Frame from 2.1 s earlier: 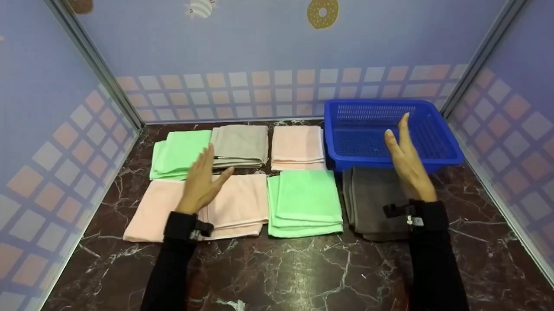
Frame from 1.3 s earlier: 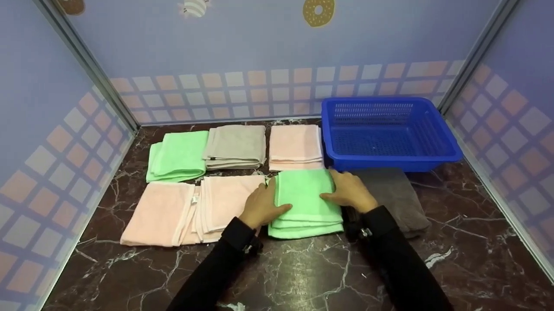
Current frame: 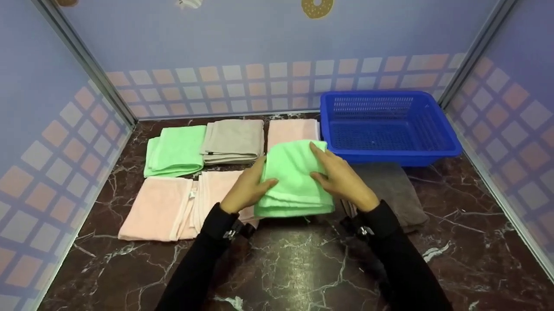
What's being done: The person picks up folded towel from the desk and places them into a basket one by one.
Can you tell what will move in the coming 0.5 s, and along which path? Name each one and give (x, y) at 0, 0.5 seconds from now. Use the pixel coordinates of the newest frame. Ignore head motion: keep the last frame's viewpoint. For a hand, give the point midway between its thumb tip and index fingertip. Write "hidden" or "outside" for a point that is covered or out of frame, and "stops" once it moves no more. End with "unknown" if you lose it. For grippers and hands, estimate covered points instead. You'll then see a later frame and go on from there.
folded green towel: (294, 179) (328, 124)
left hand: (272, 163) (300, 117)
right hand: (308, 155) (341, 105)

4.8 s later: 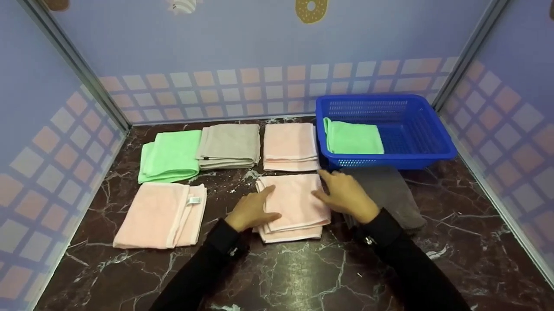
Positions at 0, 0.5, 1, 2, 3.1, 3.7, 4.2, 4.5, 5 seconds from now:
folded pink towel: (293, 206) (290, 206) (289, 206) (320, 146) (353, 135) stops
folded pink towel with tag: (162, 215) (162, 215) (162, 215) (162, 215) (162, 215) (162, 215) (162, 215) (162, 215) (177, 214)
left hand: (275, 197) (275, 197) (274, 193) (303, 148) (341, 143) (346, 138) (283, 144) (196, 161) (171, 207)
right hand: (312, 179) (304, 196) (302, 194) (332, 148) (360, 138) (365, 125) (353, 149) stops

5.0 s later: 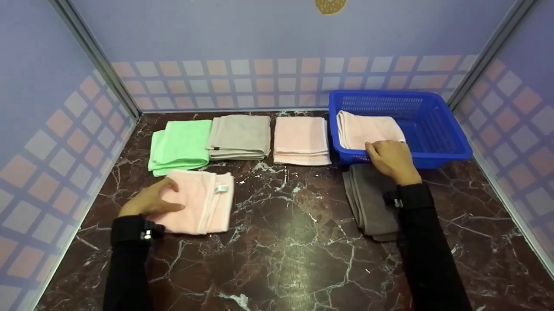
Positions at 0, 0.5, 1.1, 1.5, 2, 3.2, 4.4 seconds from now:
folded pink towel with tag: (192, 202) (295, 203) (302, 204) (302, 203) (298, 203) (313, 150) (370, 121)
left hand: (181, 196) (277, 197) (284, 197) (282, 195) (280, 195) (294, 150) (352, 132)
right hand: (367, 146) (367, 146) (361, 140) (323, 174) (306, 186) (329, 139) (386, 116)

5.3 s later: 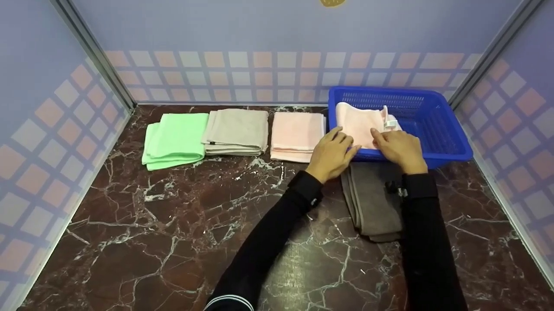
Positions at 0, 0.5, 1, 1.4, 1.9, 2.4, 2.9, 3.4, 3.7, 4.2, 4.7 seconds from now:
folded pink towel: (297, 136) (302, 136) (304, 154) (305, 194) (304, 208) (303, 208) (302, 206) (302, 207) (305, 199) (311, 178) (325, 148)
left hand: (350, 138) (301, 139) (300, 154) (302, 195) (291, 201) (278, 194) (281, 198) (281, 199) (284, 192) (288, 174) (299, 150)
right hand: (370, 133) (363, 133) (364, 135) (364, 134) (365, 136) (331, 162) (311, 191) (308, 195) (310, 188) (316, 172) (334, 145)

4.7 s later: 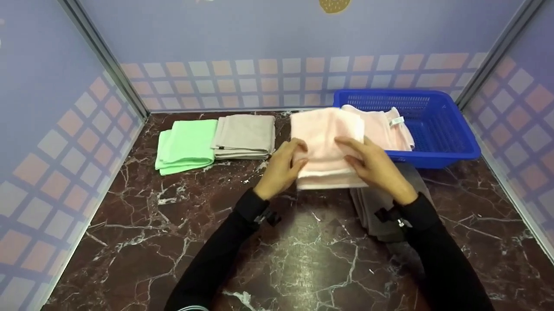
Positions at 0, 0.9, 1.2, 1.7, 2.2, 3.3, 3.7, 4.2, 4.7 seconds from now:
folded pink towel: (327, 148) (371, 122) (375, 118) (373, 121) (372, 122) (367, 125) stops
blue plastic basket: (405, 127) (405, 127) (405, 127) (405, 127) (405, 127) (405, 127) (405, 127) (405, 127) (388, 127)
left hand: (305, 152) (345, 129) (352, 129) (355, 130) (355, 136) (351, 142) (326, 130) (241, 139) unknown
right hand: (339, 147) (385, 118) (390, 116) (389, 123) (383, 128) (388, 132) (393, 141) (391, 144) (374, 145)

